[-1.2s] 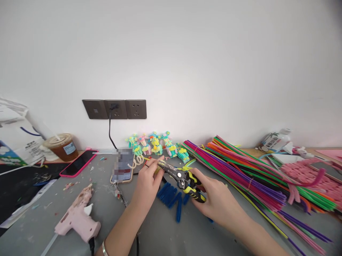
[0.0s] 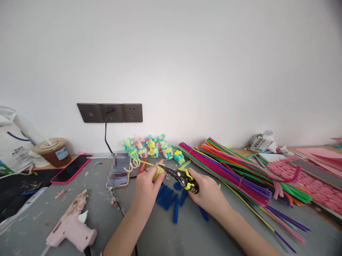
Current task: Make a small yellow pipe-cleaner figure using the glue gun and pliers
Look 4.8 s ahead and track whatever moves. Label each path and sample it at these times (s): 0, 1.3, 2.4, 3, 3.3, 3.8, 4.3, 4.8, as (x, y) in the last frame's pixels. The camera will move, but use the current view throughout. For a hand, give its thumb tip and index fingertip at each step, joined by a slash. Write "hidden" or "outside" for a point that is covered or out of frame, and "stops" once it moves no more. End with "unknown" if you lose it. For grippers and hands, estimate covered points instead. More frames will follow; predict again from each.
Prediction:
yellow and black pliers: (184, 178) (189, 175) (232, 195) (218, 191) (246, 205) stops
yellow pipe-cleaner figure: (158, 171) (154, 173) (165, 180) (168, 170) (171, 169) (180, 173) (185, 168) (180, 175)
left hand: (163, 171)/(164, 162) (166, 170)/(165, 173) (169, 169)/(173, 175) (170, 173)/(166, 165) (171, 173)/(165, 166) (167, 167)/(169, 169) (130, 157)/(136, 153) (177, 171)/(178, 183)
right hand: (192, 186)/(189, 181) (199, 179)/(189, 163) (216, 194)/(218, 180) (210, 190)/(218, 186) (183, 179)/(180, 165) (183, 175)/(182, 167) (191, 166)/(188, 158) (187, 175)/(180, 156)

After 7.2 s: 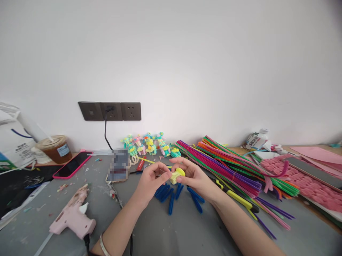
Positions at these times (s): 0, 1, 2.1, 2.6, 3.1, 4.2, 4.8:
pink glue gun: (72, 215) (72, 215) (57, 201) (182, 161) (184, 167) stops
yellow pipe-cleaner figure: (177, 175) (157, 159) (156, 158) (151, 156) stops
left hand: (174, 171)/(169, 174) (156, 160)/(152, 158) (152, 159)/(149, 155) (150, 157)/(145, 154) (153, 158)/(145, 157) stops
right hand: (176, 178)/(170, 161) (182, 160)/(181, 158) (53, 224)/(78, 189) (182, 161)/(170, 166) (185, 169)/(170, 174) (183, 172)/(173, 180) (183, 172)/(174, 181)

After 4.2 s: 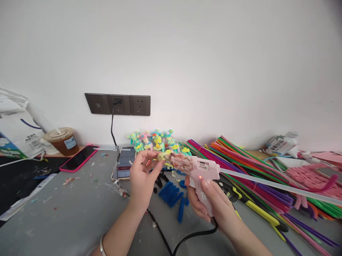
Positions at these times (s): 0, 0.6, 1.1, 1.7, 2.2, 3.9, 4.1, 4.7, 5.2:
pink glue gun: (202, 174) (202, 174) (201, 172) (203, 167) (206, 165) (142, 141) (61, 171) (75, 203) (84, 199)
yellow pipe-cleaner figure: (163, 156) (163, 156) (163, 156) (166, 157) (169, 161) hidden (172, 169) (174, 168) (178, 172)
right hand: (201, 178)/(187, 186) (200, 178)/(188, 187) (200, 175)/(184, 178) (205, 167)/(193, 178) (208, 167)/(193, 177) (135, 154)/(136, 152) (54, 201)/(76, 166) (85, 231)/(89, 212) (188, 160)/(188, 162)

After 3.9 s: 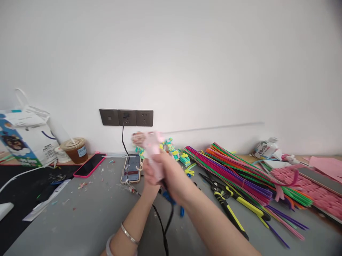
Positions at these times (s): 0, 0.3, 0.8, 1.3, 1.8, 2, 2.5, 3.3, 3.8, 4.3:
pink glue gun: (151, 146) (83, 173) (97, 199) (102, 196) stops
yellow pipe-cleaner figure: hidden (174, 170) (176, 169) (179, 172) (180, 176) (179, 177) (179, 178) (180, 182) (181, 184) (178, 181)
right hand: (149, 155)/(149, 154) (84, 195)/(97, 169) (110, 217)/(112, 204) (186, 162)/(187, 164) (184, 170)/(185, 171) (184, 170)/(186, 172) (184, 171)/(187, 174) (185, 174)/(188, 178) (185, 178)/(189, 180) (191, 169)/(188, 169)

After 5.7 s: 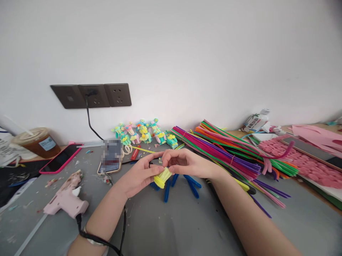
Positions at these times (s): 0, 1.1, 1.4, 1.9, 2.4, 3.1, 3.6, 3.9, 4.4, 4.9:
yellow pipe-cleaner figure: (162, 177) (161, 164) (160, 161) (159, 159) (160, 156) (159, 155) (159, 154) (158, 156) (156, 155) (155, 154)
left hand: (165, 167)/(167, 154) (165, 167)/(164, 151) (165, 167)/(163, 155) (163, 162)/(161, 154) (162, 161)/(160, 151) (161, 158)/(159, 147) (159, 156)/(158, 148) (159, 156)/(157, 152) (157, 155)/(155, 152) (157, 155)/(154, 151)
right hand: (167, 171)/(165, 169) (165, 162)/(166, 162) (164, 160)/(167, 159) (164, 156)/(165, 155) (165, 156)/(167, 148) (165, 155)/(167, 146) (164, 156)/(167, 146) (164, 157)/(166, 148) (165, 152)/(165, 148) (161, 156)/(160, 153)

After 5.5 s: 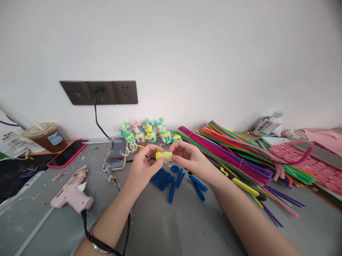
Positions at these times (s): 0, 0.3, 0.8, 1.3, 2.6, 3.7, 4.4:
yellow pipe-cleaner figure: (164, 156) (166, 158) (166, 164) (165, 166) (167, 162) (163, 149) (160, 151)
left hand: (166, 157)/(163, 153) (168, 163)/(167, 154) (170, 169)/(171, 161) (170, 170)/(171, 163) (170, 167)/(167, 154) (165, 155)/(157, 146) (157, 150)/(157, 147)
right hand: (169, 156)/(171, 155) (171, 159)/(173, 156) (173, 165)/(172, 161) (172, 166)/(171, 162) (175, 164)/(177, 161) (170, 155)/(169, 153) (165, 155)/(168, 157)

